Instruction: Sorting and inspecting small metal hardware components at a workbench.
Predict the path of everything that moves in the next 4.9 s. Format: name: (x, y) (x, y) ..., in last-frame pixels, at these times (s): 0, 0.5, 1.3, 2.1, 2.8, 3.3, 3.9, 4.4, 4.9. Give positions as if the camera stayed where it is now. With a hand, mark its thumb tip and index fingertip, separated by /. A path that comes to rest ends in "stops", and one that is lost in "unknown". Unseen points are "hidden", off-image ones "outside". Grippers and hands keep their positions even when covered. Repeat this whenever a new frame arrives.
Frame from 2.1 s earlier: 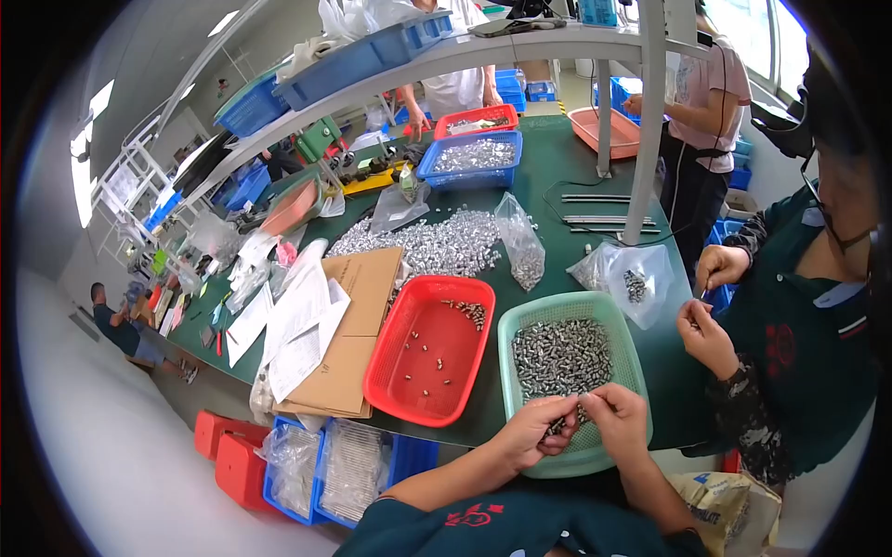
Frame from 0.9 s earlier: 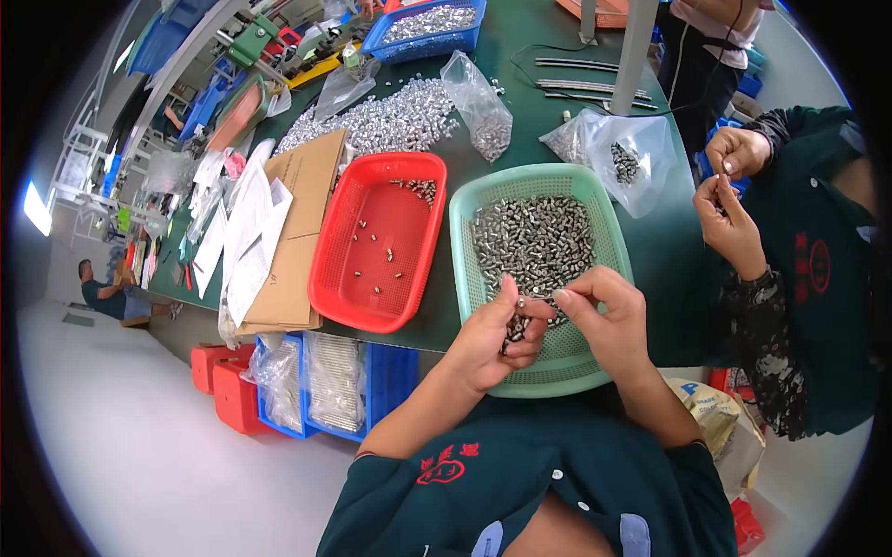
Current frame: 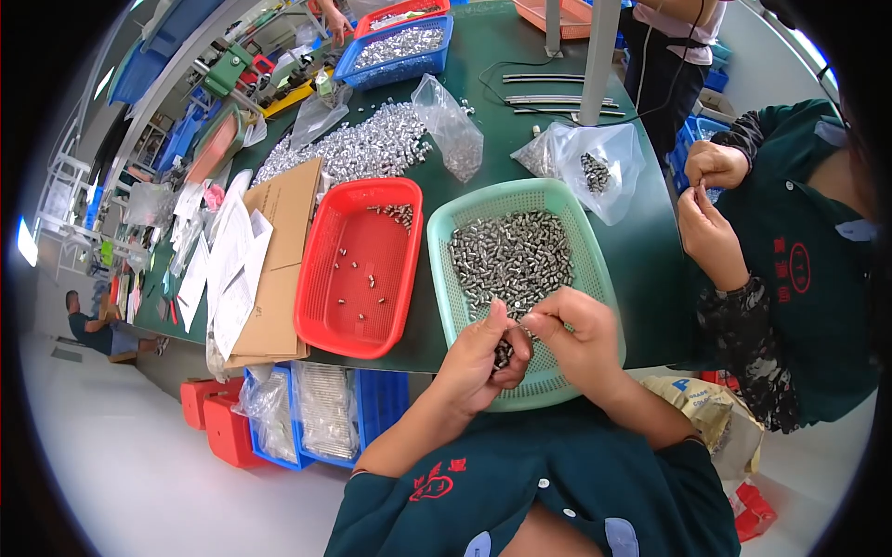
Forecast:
left hand: (488, 298)/(518, 350) (506, 320)/(517, 342) (507, 319)/(527, 321) (500, 312)/(513, 318) (502, 319)/(509, 326) (498, 302)/(518, 309) (506, 306)/(528, 319) (506, 314)/(537, 315) (505, 309)/(535, 312)
right hand: (530, 322)/(535, 321) (537, 313)/(544, 312) (543, 308)/(547, 313) (535, 324)/(541, 326) (523, 331)/(534, 333) (546, 315)/(551, 318) (542, 312)/(543, 320) (539, 325)/(547, 329) (535, 336)/(543, 337)

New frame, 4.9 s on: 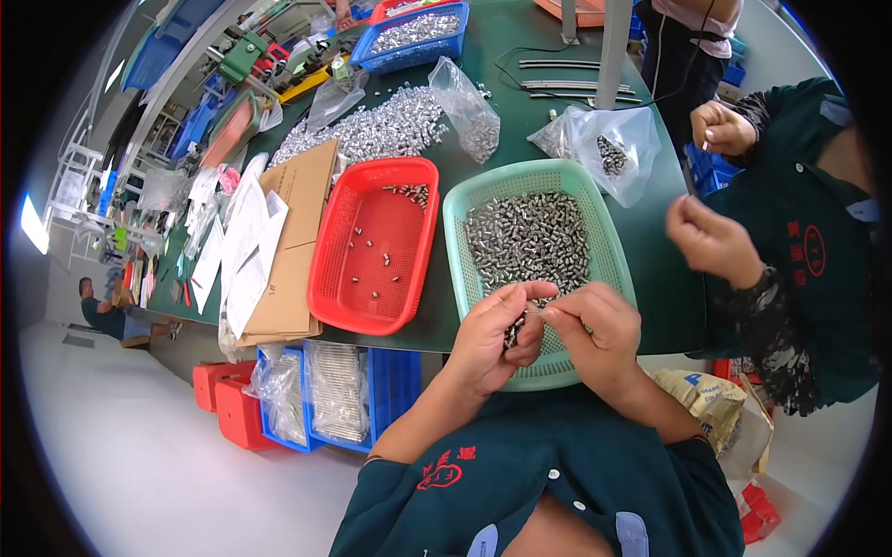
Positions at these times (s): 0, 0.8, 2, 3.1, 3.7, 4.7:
thin metal gauge pin: (537, 312) (557, 287) hidden hidden (534, 309) (549, 294)
left hand: (519, 286)/(549, 290) (509, 291)/(545, 285) (519, 297)/(555, 279) (513, 302)/(534, 299) (514, 291)/(530, 301) (511, 289)/(541, 288)
right hand: (549, 314)/(556, 314) (570, 287)/(569, 293) (553, 300)/(555, 302) (572, 287)/(581, 292) (548, 312)/(553, 306) (564, 288)/(567, 296)

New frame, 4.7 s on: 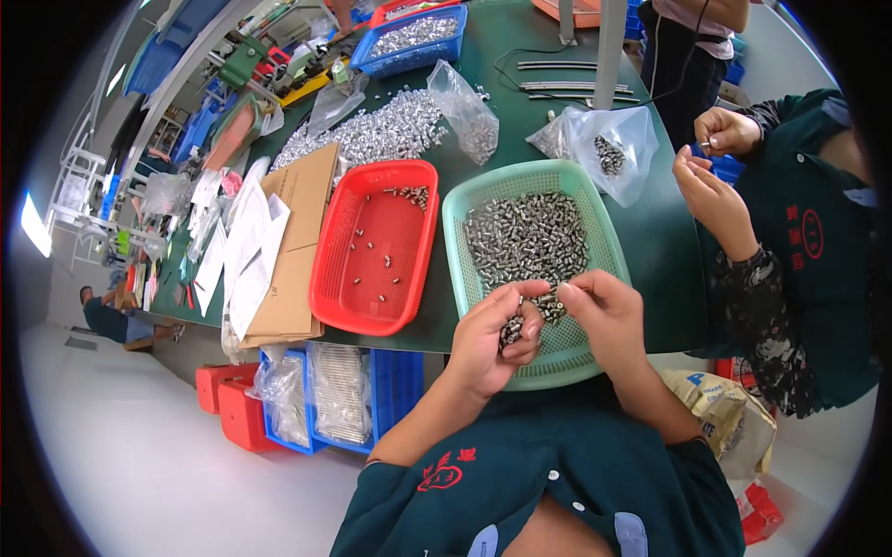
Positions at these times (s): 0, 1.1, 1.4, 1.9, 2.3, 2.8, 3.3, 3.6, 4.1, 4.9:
thin metal gauge pin: (548, 294) (538, 301) (538, 304) (531, 311) (532, 310) (533, 308) (534, 306) (535, 306) (540, 303) (548, 297)
left hand: (510, 289)/(539, 288) (508, 285)/(531, 293) (494, 281)/(533, 294) (498, 284)/(526, 331) (502, 280)/(533, 328) (504, 291)/(523, 296) (512, 298)/(538, 296) (508, 302)/(530, 296) (518, 298)/(532, 296) (519, 300)/(542, 292)
right hand: (562, 287)/(565, 295) (556, 288)/(556, 305) (558, 303)/(571, 304) (542, 310)/(551, 312) (534, 315)/(545, 317) (559, 290)/(570, 299) (552, 302)/(560, 304) (553, 302)/(558, 305) (544, 306)/(556, 306) (562, 294)/(574, 305)

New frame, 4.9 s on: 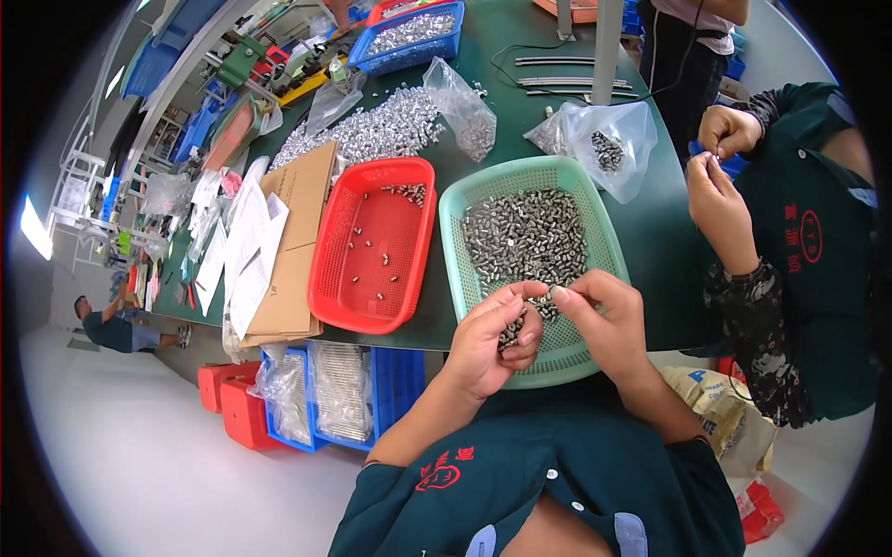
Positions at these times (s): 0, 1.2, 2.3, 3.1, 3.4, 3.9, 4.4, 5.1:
left hand: (516, 299)/(540, 290) (520, 292)/(533, 299) (509, 286)/(524, 299) (507, 297)/(524, 295) (514, 301)/(530, 301) (518, 296)/(532, 300) (519, 292)/(524, 318) (520, 299)/(521, 320)
right hand: (559, 292)/(572, 304) (544, 301)/(543, 306) (541, 312)/(550, 307) (561, 289)/(571, 295) (554, 302)/(561, 303) (548, 297)/(548, 307) (552, 296)/(558, 300) (565, 292)/(573, 297)

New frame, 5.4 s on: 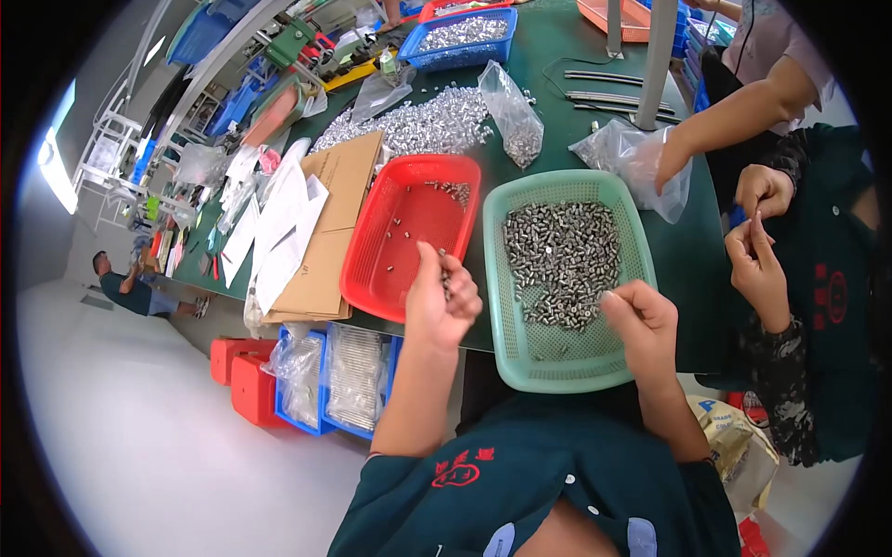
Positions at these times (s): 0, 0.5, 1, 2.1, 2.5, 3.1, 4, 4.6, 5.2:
handful of small metal parts: (447, 284) (531, 343) (548, 350) (539, 340) (538, 341) (538, 336) (549, 335) (554, 326) (549, 334)
left hand: (425, 246)/(457, 267) (515, 270)/(533, 335) (538, 279)/(553, 341) (553, 303)/(560, 311) (555, 309)/(559, 315) (549, 301)/(568, 304) (562, 302)/(563, 307) (562, 286)/(573, 296) (555, 290)/(578, 305)
right hand: (605, 299)/(608, 308) (581, 304)/(582, 311) (574, 318)/(580, 314) (583, 311)/(590, 314) (581, 315)/(591, 317) (589, 302)/(585, 313) (586, 306)/(586, 309) (610, 297)/(620, 300) (586, 308)/(592, 308)

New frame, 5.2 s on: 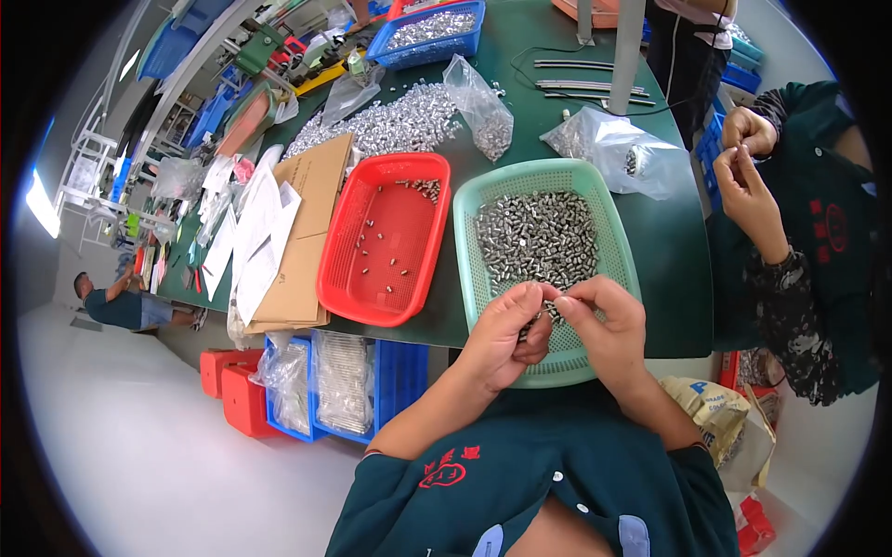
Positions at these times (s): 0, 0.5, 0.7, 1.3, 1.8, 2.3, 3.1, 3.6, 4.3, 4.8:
handful of small metal parts: (527, 329) (531, 338) (532, 332) (520, 329) (519, 331) (529, 336) (515, 328) (519, 330) (527, 341) (511, 314)
thin metal gauge pin: hidden hidden hidden (567, 290) (557, 300) (554, 303) (550, 308) (537, 308) hidden hidden
left hand: (531, 284)/(555, 297) (543, 287)/(554, 302) (530, 279)/(551, 299) (528, 292)/(558, 286) (524, 293)/(559, 287) (534, 294)/(564, 289) (505, 281)/(538, 315) (509, 285)/(538, 330) (525, 287)/(548, 340) (503, 269)/(531, 294)
right hand: (563, 301)/(570, 300) (560, 308)/(564, 310) (559, 301)/(562, 309) (575, 295)/(578, 302) (566, 301)/(568, 306) (560, 305)/(562, 312) (564, 300)/(569, 303) (552, 307)/(560, 309) (550, 310)/(553, 315) (582, 286)/(585, 294)

